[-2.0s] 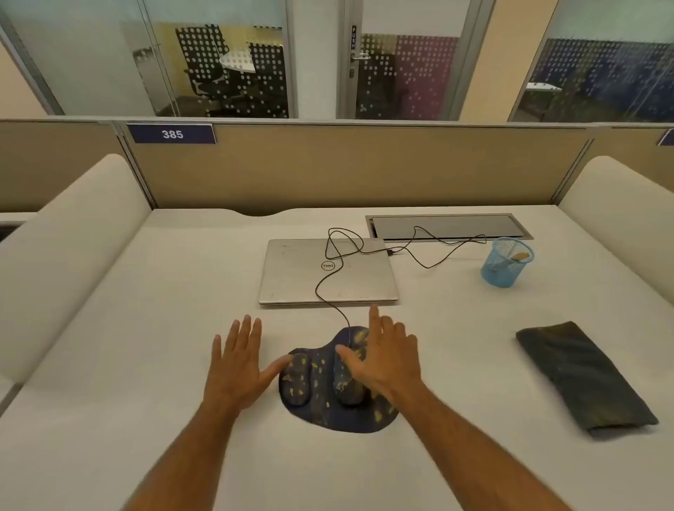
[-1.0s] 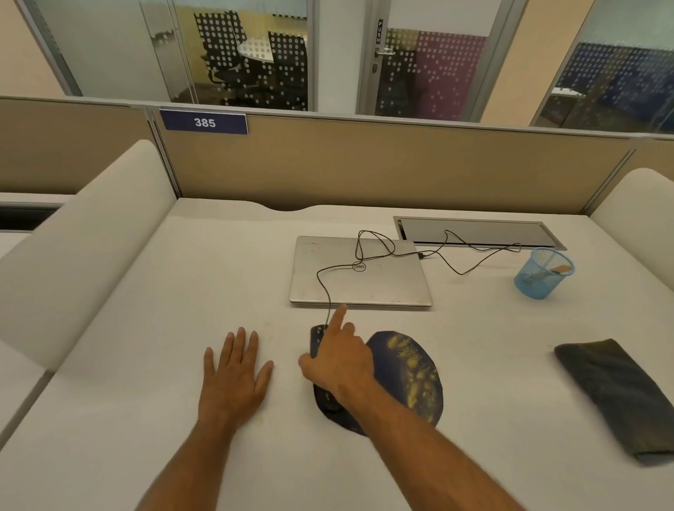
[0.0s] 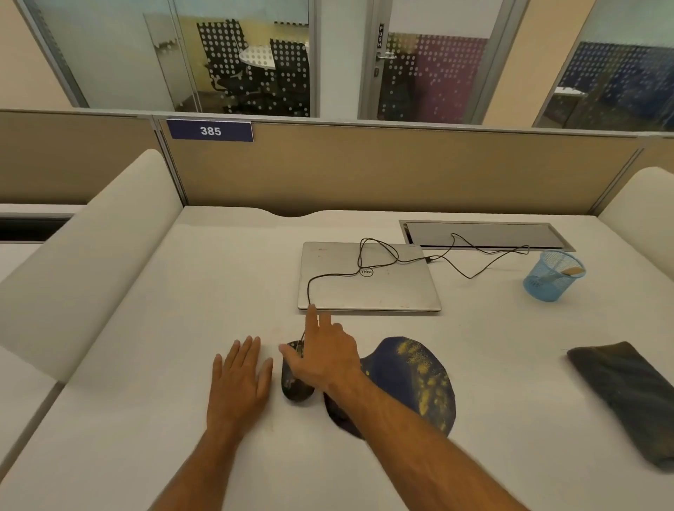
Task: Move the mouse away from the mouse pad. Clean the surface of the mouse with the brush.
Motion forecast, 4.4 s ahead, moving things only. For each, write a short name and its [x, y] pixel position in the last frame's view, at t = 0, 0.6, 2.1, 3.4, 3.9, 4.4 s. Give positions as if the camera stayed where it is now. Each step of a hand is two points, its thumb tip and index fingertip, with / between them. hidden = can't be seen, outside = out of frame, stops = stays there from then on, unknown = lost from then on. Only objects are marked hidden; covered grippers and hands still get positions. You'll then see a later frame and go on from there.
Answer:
small wooden-handled brush: [560, 275] [560, 275] [597, 257] [426, 282] [344, 320] [335, 329]
left hand: [265, 361]/[252, 337] [388, 302]/[360, 266] [521, 334]/[490, 299] [368, 309]/[337, 272] [300, 391]/[282, 331] [303, 403]/[288, 337]
right hand: [281, 344]/[312, 301] [395, 315]/[421, 274] [593, 253]/[603, 258] [421, 283]/[419, 283] [339, 316]/[334, 322] [330, 329]/[326, 335]

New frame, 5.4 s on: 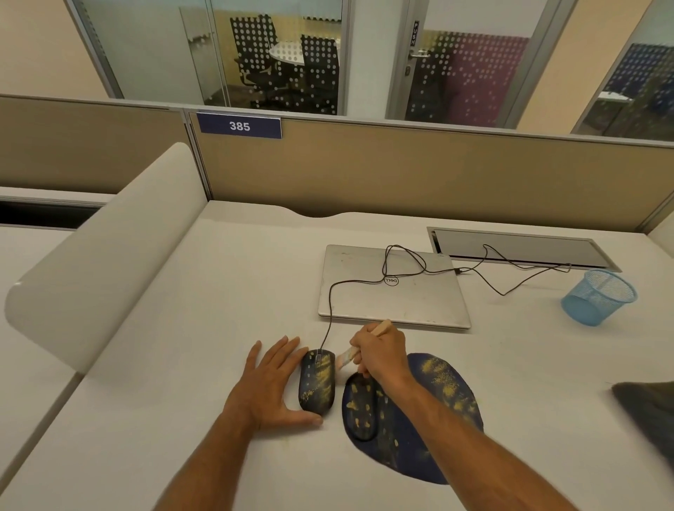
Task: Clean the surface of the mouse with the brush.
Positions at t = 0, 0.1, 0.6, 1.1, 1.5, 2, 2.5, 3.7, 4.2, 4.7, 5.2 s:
small wooden-handled brush: [363, 343] [360, 343] [366, 355] [362, 370] [364, 372] [365, 381] [365, 389] [350, 340] [353, 341] [356, 359] [352, 374]
right hand: [358, 338]/[353, 347] [357, 341]/[350, 349] [360, 349]/[354, 361] [355, 361]/[348, 374] [358, 360]/[350, 373] [352, 368]/[349, 387] [358, 372]/[354, 391] [346, 327]/[340, 344] [348, 326]/[342, 345] [352, 340]/[347, 362] [347, 354]/[347, 379]

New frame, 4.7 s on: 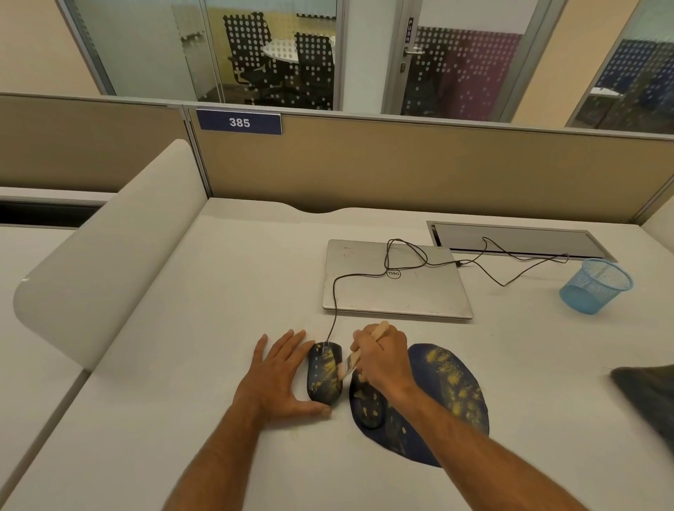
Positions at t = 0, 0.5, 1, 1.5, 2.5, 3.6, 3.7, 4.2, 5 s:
small wooden-handled brush: [362, 349] [359, 364] [371, 375] [368, 386] [356, 331] [353, 391] [358, 395] [354, 405] [357, 321]
right hand: [358, 330]/[354, 353] [354, 345]/[354, 369] [367, 355]/[366, 379] [361, 362]/[364, 391] [351, 310]/[348, 337] [346, 362]/[353, 395] [353, 365]/[359, 398] [347, 376]/[355, 408] [349, 309]/[345, 322]

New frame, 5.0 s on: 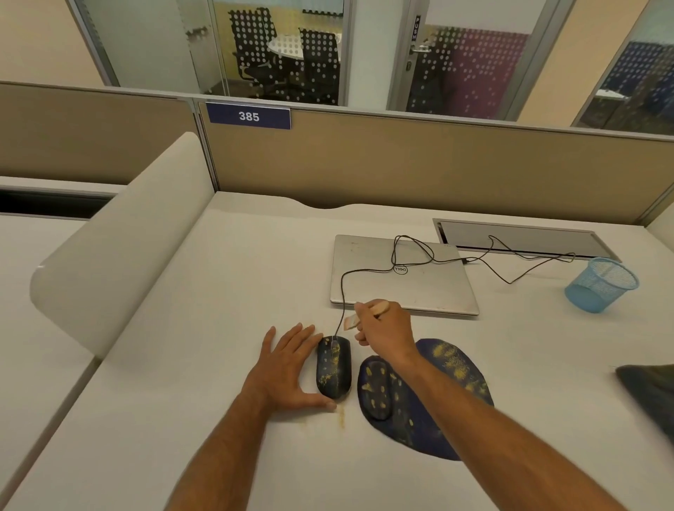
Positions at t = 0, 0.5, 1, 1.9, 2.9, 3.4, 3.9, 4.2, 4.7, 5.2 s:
small wooden-handled brush: [366, 314] [359, 322] [354, 317] [354, 339] [367, 372] [365, 393] [363, 414] [367, 401] [373, 344] [358, 323]
right hand: [359, 302]/[355, 315] [355, 303]/[352, 324] [347, 297]/[346, 323] [347, 315]/[348, 345] [358, 346]/[363, 378] [355, 376]/[356, 395] [344, 397]/[349, 412] [352, 385]/[354, 399] [365, 320]/[368, 346] [354, 295]/[354, 323]

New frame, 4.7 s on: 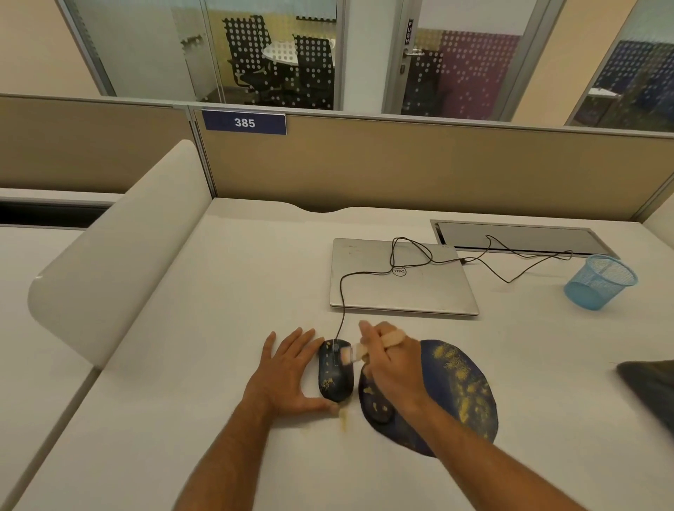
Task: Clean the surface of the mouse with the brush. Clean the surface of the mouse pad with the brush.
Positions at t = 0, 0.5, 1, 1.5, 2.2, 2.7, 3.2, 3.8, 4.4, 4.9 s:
small wooden-handled brush: [373, 347] [357, 326] [352, 319] [357, 328] [367, 371] [414, 359] [477, 333] [470, 325] [463, 333] [461, 326]
left hand: [337, 406]/[321, 335] [336, 405]/[322, 336] [336, 404]/[322, 336] [336, 403]/[322, 335] [337, 404]/[321, 335] [334, 391]/[316, 330] [396, 338]/[377, 299] [425, 318]/[409, 291] stops
right hand: [364, 323]/[368, 349] [353, 298]/[353, 326] [343, 294]/[344, 315] [349, 301]/[350, 329] [357, 345]/[364, 376] [401, 338]/[405, 364] [471, 326]/[464, 330] [466, 320]/[457, 325] [459, 328]/[452, 339] [460, 318]/[456, 336]

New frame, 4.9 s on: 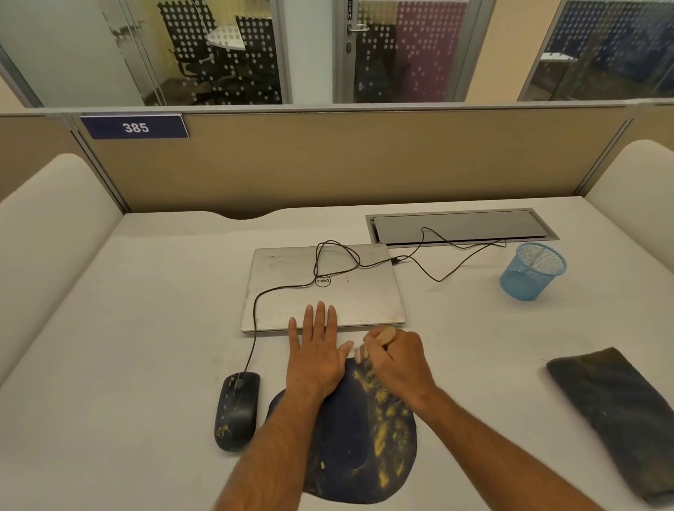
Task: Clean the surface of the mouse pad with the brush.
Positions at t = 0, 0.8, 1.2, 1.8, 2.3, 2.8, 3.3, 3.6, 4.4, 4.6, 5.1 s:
small wooden-handled brush: [374, 346] [371, 360] [369, 365] [374, 346] [380, 357] [384, 345] [383, 343] [388, 338] [398, 337] [400, 355] [408, 350]
right hand: [371, 336]/[369, 357] [367, 342]/[373, 369] [361, 341]/[367, 369] [364, 332]/[364, 356] [371, 336]/[378, 367] [378, 328]/[380, 360] [374, 330]/[373, 351] [380, 323]/[377, 342] [388, 324]/[387, 344] [388, 332]/[394, 361] [400, 332]/[401, 358]

